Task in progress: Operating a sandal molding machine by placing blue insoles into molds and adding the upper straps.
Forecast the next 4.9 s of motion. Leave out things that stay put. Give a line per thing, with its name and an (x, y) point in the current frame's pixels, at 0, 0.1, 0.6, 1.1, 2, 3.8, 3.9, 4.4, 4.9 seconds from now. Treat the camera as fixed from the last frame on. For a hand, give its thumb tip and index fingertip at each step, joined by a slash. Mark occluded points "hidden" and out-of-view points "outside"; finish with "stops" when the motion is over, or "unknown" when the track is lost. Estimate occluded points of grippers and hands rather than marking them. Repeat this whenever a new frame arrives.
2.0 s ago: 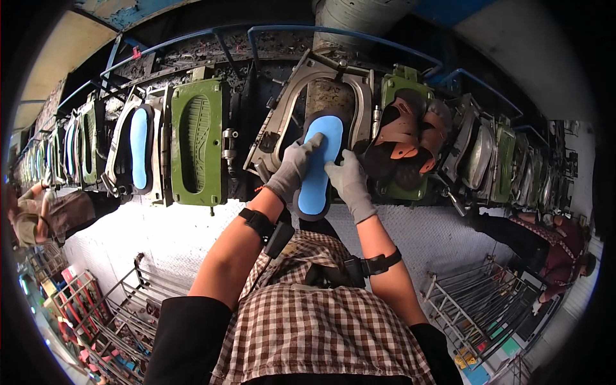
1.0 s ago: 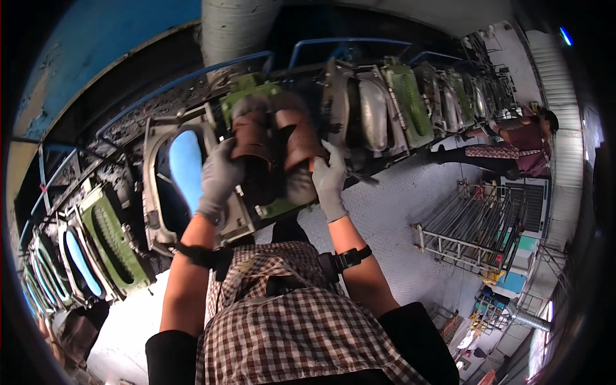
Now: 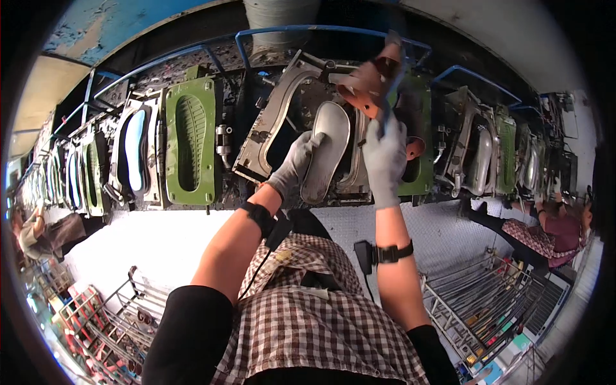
brown sandal upper with blue insole: (373, 82) (343, 94) (323, 154) (323, 152) (332, 132) stops
brown sandal upper with blue insole: (412, 130) (412, 130) (412, 130) (412, 130) (455, 139) (485, 164) (487, 157) (490, 147) (462, 152)
left hand: (323, 132)/(327, 136) (313, 135)/(320, 137) (305, 140)/(307, 138) (333, 128)/(318, 106) (433, 140)/(427, 118) (475, 149)/(469, 147) (477, 143)/(468, 141) (476, 165)/(458, 148) (374, 298)/(363, 296)
right hand: (373, 125)/(379, 114) (349, 136)/(350, 116) (320, 193)/(329, 176) (336, 161)/(346, 154) (445, 168)/(454, 155) (475, 164)/(478, 156) (479, 157)/(483, 150) (484, 156)/(486, 143) (444, 185)/(436, 176)

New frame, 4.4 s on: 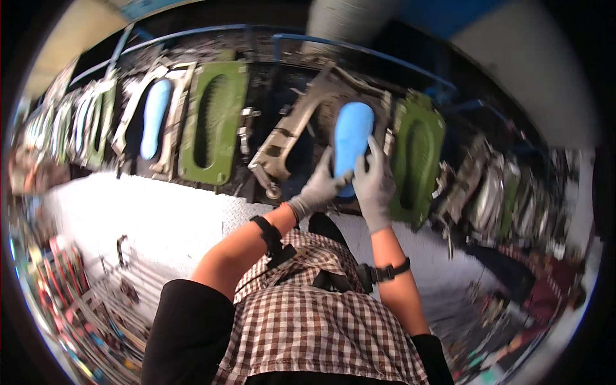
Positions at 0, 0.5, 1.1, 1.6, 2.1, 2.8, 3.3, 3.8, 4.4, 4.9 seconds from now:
brown sandal upper with blue insole: (351, 144) (273, 136) stops
brown sandal upper with blue insole: hidden (178, 353) (178, 353) (181, 342) (187, 341) (355, 332) (478, 303) (540, 249) (534, 222) (516, 194)
brown sandal upper with blue insole: hidden (186, 361) (186, 361) (193, 348) (198, 343) (360, 305) (474, 276) (533, 229) stops
brown sandal upper with blue insole: hidden (165, 346) (165, 346) (166, 337) (176, 324) (317, 334) (461, 299) (530, 244) (542, 239) (542, 239)
brown sandal upper with blue insole: hidden (156, 339) (156, 339) (156, 331) (165, 323) (327, 351) (472, 319) (540, 258) hidden hidden
left hand: (349, 173)/(330, 147) (197, 280)/(195, 275) (195, 339)/(198, 336) (186, 336)/(193, 335) (191, 334)/(197, 335) (346, 308)/(358, 298) (460, 284)/(473, 259) (531, 243)/(528, 232) (525, 231)/(521, 227) (454, 182)/(451, 186)
right hand: (359, 161)/(367, 144) (268, 183)/(262, 172) (166, 299)/(162, 296) (169, 321)/(162, 323) (167, 310)/(167, 313) (306, 333)/(315, 338) (453, 304)/(460, 304) (524, 252)/(530, 252) (514, 241)/(516, 233) (505, 212)/(504, 203)

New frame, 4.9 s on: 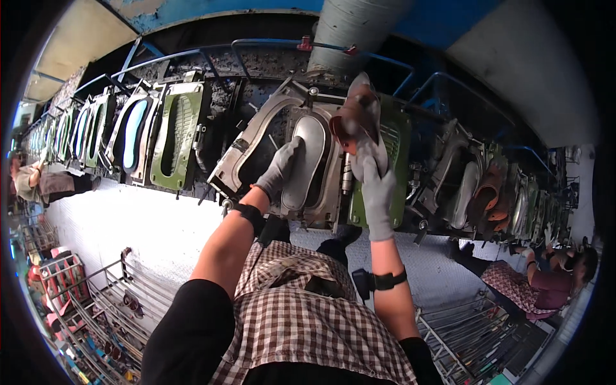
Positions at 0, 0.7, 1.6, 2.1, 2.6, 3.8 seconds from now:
brown sandal upper with blue insole: (360, 120) (281, 183) (305, 158) (311, 149) (309, 153) (309, 153)
brown sandal upper with blue insole: (486, 194) (486, 194) (486, 194) (485, 186) (491, 189) (443, 193)
left hand: (295, 141)/(304, 149) (270, 179)/(272, 171) (309, 132)/(302, 125) (351, 155)/(340, 132) (456, 185)/(453, 180) (446, 181)/(444, 182)
right hand: (368, 157)/(372, 148) (296, 204)/(300, 184) (325, 162)/(332, 142) (472, 203)/(483, 214) (487, 209)/(489, 210) (448, 192)/(452, 181)

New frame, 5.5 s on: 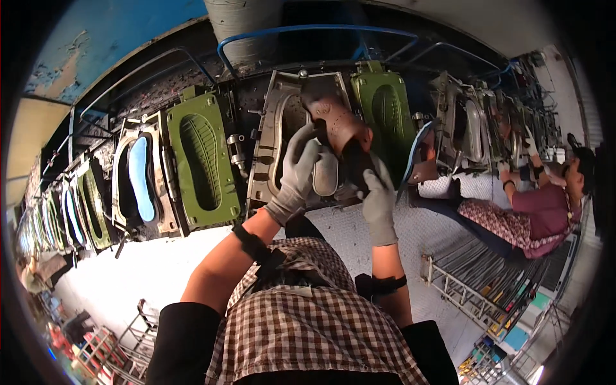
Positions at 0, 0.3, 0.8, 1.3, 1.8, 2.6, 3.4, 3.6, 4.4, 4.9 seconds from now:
brown sandal upper with blue insole: (339, 130) (365, 125) (323, 106) (326, 161) (323, 166) (330, 139) stops
brown sandal upper with blue insole: (421, 159) (421, 159) (421, 159) (421, 159) (421, 159) (442, 142) (512, 136) (509, 116) (467, 139) (467, 146)
left hand: (313, 143)/(307, 129) (320, 173)/(307, 161) (307, 145)/(317, 144) (304, 156)/(308, 152) (322, 140)/(304, 124) (398, 172)/(389, 133) (468, 132)/(456, 118) (461, 128)/(457, 127) (455, 182)/(456, 170) (457, 147)/(453, 132)
right hand: (365, 173)/(371, 154) (387, 158)/(382, 147) (343, 144)/(335, 131) (332, 205)/(331, 195) (336, 172)/(341, 155) (420, 149)/(427, 132) (496, 152)/(494, 147) (496, 126)/(496, 121) (466, 164)/(467, 165) (462, 149)/(460, 140)

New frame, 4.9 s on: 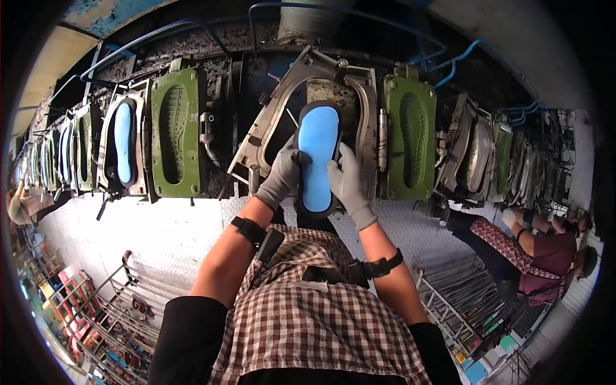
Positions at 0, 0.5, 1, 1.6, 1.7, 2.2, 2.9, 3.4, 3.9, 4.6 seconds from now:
brown sandal upper with blue insole: (318, 159) (339, 124) (337, 132) (351, 137) (350, 135) (300, 139) stops
brown sandal upper with blue insole: hidden hidden hidden hidden hidden hidden outside outside (155, 314) (185, 287)
brown sandal upper with blue insole: hidden hidden hidden hidden hidden hidden (167, 382) (192, 384) (147, 301) (278, 224)
left hand: (306, 158)/(314, 135) (330, 118)/(330, 106) (332, 167)/(341, 152) (350, 134)/(334, 117) (355, 153)/(333, 128) (242, 263)/(241, 253) (182, 371)/(180, 369) outside (161, 305)/(160, 309) (207, 287)/(178, 263)
right hand: (331, 163)/(340, 148) (356, 122)/(361, 101) (373, 118)/(375, 103) (353, 115)/(350, 102) (335, 121)/(331, 107) (336, 175)/(328, 163) (174, 277)/(169, 277) (139, 262)/(138, 261) (142, 312)/(130, 301) (287, 259)/(297, 241)

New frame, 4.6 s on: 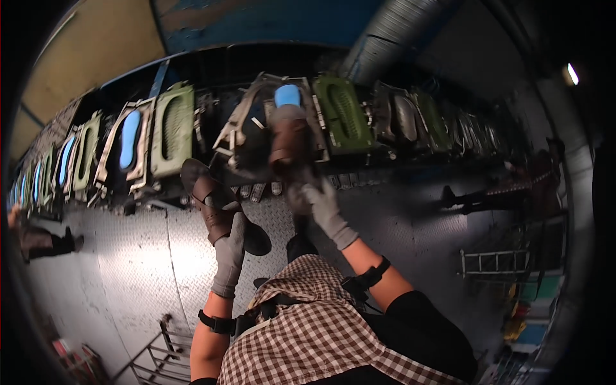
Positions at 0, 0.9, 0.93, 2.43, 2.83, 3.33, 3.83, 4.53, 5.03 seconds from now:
brown sandal upper with blue insole: (219, 207) (398, 108) (402, 109) (402, 125) (403, 128) (405, 118) stops
brown sandal upper with blue insole: (292, 154) (439, 113) (439, 113) (439, 113) (439, 113) (439, 113) (444, 118) (479, 130) (473, 114)
left hand: (239, 216)/(209, 196) (412, 114)/(406, 111) (416, 117)/(410, 117) (399, 116)/(385, 118) (403, 116)/(387, 110) (404, 120)/(384, 115) (436, 124)/(429, 118) (456, 154)/(454, 149) (457, 138)/(451, 136)
right hand: (305, 186)/(307, 176) (409, 142)/(407, 136) (410, 142)/(407, 137) (411, 131)/(410, 124) (405, 137)/(406, 133) (415, 125)/(414, 116) (447, 139)/(447, 135) (482, 146)/(481, 143) (469, 127)/(468, 123)

